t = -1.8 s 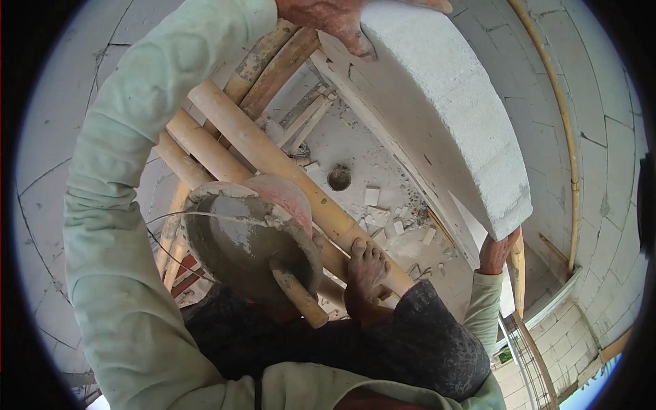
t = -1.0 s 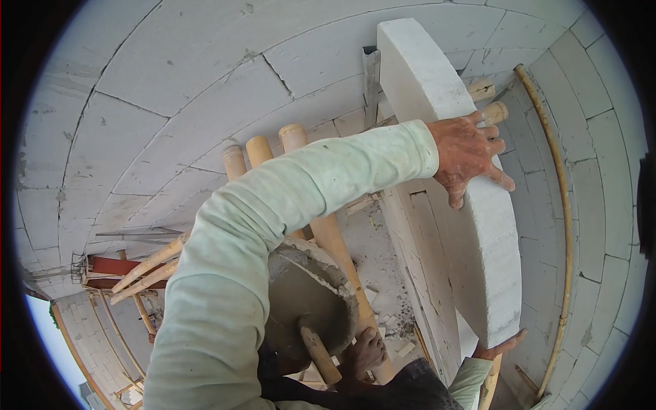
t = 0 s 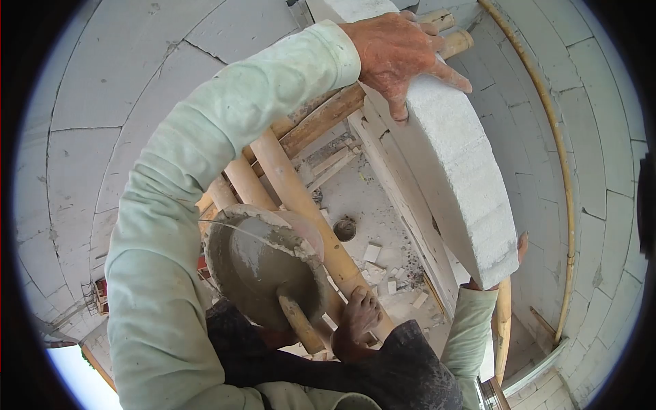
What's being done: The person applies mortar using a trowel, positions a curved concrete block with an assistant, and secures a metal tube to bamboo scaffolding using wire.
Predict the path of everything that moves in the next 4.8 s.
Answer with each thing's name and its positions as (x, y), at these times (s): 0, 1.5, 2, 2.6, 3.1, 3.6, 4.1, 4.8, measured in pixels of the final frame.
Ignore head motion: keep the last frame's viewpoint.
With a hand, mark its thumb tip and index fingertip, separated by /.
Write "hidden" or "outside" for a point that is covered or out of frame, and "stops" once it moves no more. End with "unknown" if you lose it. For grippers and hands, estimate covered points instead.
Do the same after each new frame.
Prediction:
large white concrete block: (430, 118) (433, 136) (438, 137) (439, 139) (440, 142) (436, 129) (410, 104) (416, 98)
left hand: (392, 112)/(467, 81) (392, 111)/(456, 80) (397, 109)/(463, 82) (392, 114)/(457, 82) (390, 114)/(455, 81) (391, 117)/(455, 82) (401, 126)/(462, 79) (410, 138)/(465, 97)
right hand: (525, 233)/(502, 213) (502, 254)/(514, 243) (478, 245)/(502, 233) (523, 245)/(503, 219) (524, 258)/(508, 234) (526, 244)/(508, 220) (532, 262)/(517, 225) (547, 280)/(538, 247)

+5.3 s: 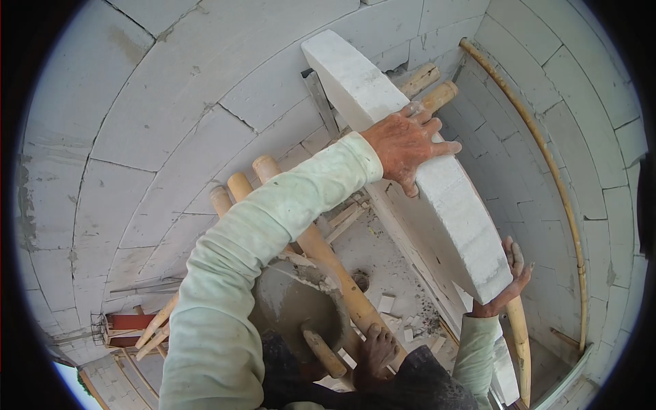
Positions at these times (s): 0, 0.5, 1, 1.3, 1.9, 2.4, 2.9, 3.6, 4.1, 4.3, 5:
large white concrete block: (420, 164) (433, 188) (429, 192) (376, 113) stops
left hand: (409, 189)/(451, 145) (413, 185)/(451, 144) (385, 175)/(397, 103) (271, 235)/(259, 179) (222, 343)/(222, 330) (236, 372)/(235, 356) outside/(211, 396) (209, 386)/(208, 357) (222, 269)/(227, 256) (205, 232)/(212, 224) (235, 219)/(239, 213)
right hand: (531, 263)/(513, 240) (531, 260)/(512, 239) (505, 255)/(510, 235) (482, 255)/(501, 236) (472, 243)/(501, 224) (511, 328)/(528, 322) outside/(441, 402) outside (435, 378)/(449, 367) (441, 319)/(479, 294) (382, 148)/(428, 106)

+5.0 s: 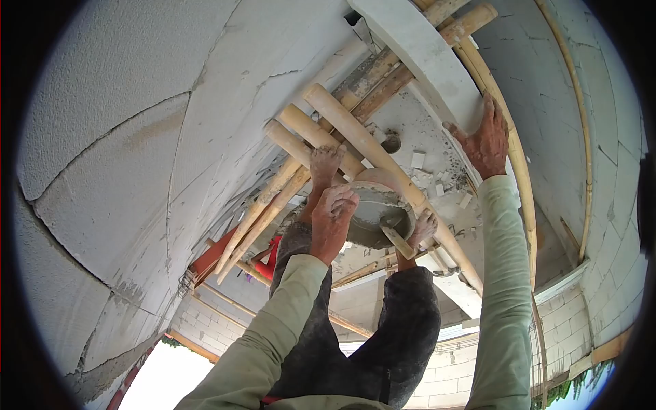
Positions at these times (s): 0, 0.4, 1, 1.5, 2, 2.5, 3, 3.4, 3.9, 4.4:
thin metal nail: hidden hidden (360, 38) (367, 43) (362, 41) (356, 51) (348, 21) (351, 34) (348, 32) (352, 19)
left hand: (353, 198)/(347, 185) (330, 89)/(326, 80) (353, 37)/(356, 38) (361, 37)/(362, 39) (363, 37)/(365, 40) (357, 57)/(358, 60) (351, 34)/(348, 28) stops
right hand: (447, 122)/(486, 88) (450, 105)/(491, 82) (448, 105)/(476, 86) (449, 104)/(475, 85) (448, 105)/(476, 84) (443, 105)/(476, 83) (447, 110)/(479, 78) (449, 109)/(475, 79) (450, 114)/(474, 80) (450, 114)/(475, 80)

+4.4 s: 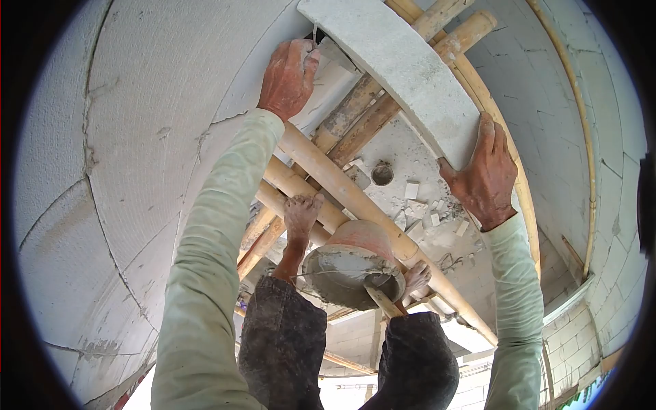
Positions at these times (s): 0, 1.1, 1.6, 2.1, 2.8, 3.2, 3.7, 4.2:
large white concrete block: (420, 87) (439, 113) (460, 154) (467, 164) (478, 182) (502, 290) (464, 324) (461, 316)
thin metal nail: (314, 37) (442, 11) (431, 27) (376, 115) (298, 248) (353, 247) (372, 238) (392, 237)
left hand: (314, 53)/(308, 44) (437, 29)/(435, 14) (438, 37)/(433, 26) unknown
right hand: (448, 160)/(483, 111) (447, 165)/(485, 116) (461, 164)/(487, 125) unknown

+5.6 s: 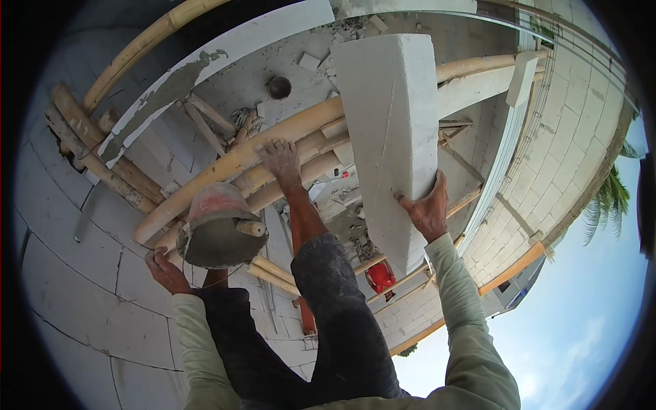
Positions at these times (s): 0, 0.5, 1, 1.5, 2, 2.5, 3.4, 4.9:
large white concrete block: (392, 143) (431, 82) (431, 80) (429, 74) stops
thin metal nail: hidden hidden hidden (167, 263) (165, 274) (155, 269) (150, 275) (137, 276)
left hand: (156, 252)/(161, 248) (164, 253)/(167, 251) (173, 252)/(176, 249) (176, 268)/(182, 267) (172, 277)/(178, 271) (157, 274)/(162, 266) (152, 283)/(155, 272) (137, 280)/(142, 275)
right hand: (398, 195)/(435, 167) (438, 116)/(468, 97) (435, 99)/(463, 81) (329, 171)/(335, 144) (241, 246)/(237, 226) (126, 211)/(117, 193) (84, 238)/(77, 232) (105, 264)/(105, 252)

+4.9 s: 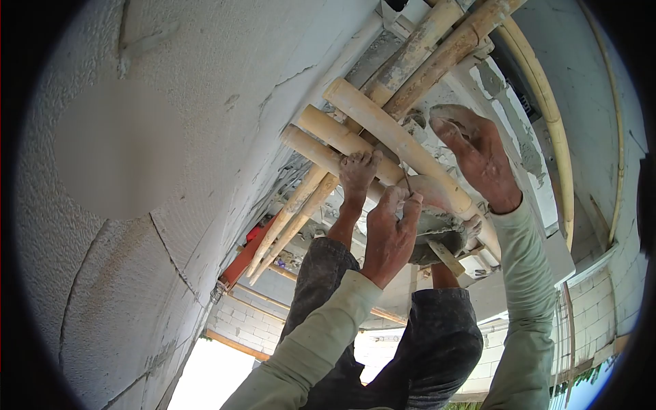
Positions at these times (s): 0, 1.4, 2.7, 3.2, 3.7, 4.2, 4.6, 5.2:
thin metal nail: (407, 182) (551, 284) (520, 286) (550, 250) (557, 253) (538, 232) hidden hidden
left hand: (417, 195)/(412, 193) (366, 30)/(364, 31) (377, 24)/(377, 15) (370, 23)/(370, 17) (381, 21)/(380, 25) (379, 21)/(378, 21) (382, 19)/(383, 17) (375, 19)/(375, 10)
right hand: (439, 121)/(436, 109) (545, 285)/(541, 279) (533, 288)/(529, 285) (546, 256)/(546, 255) (550, 258)/(550, 257) (536, 237)/(536, 233) (531, 239)/(532, 236) (528, 242)/(532, 236)

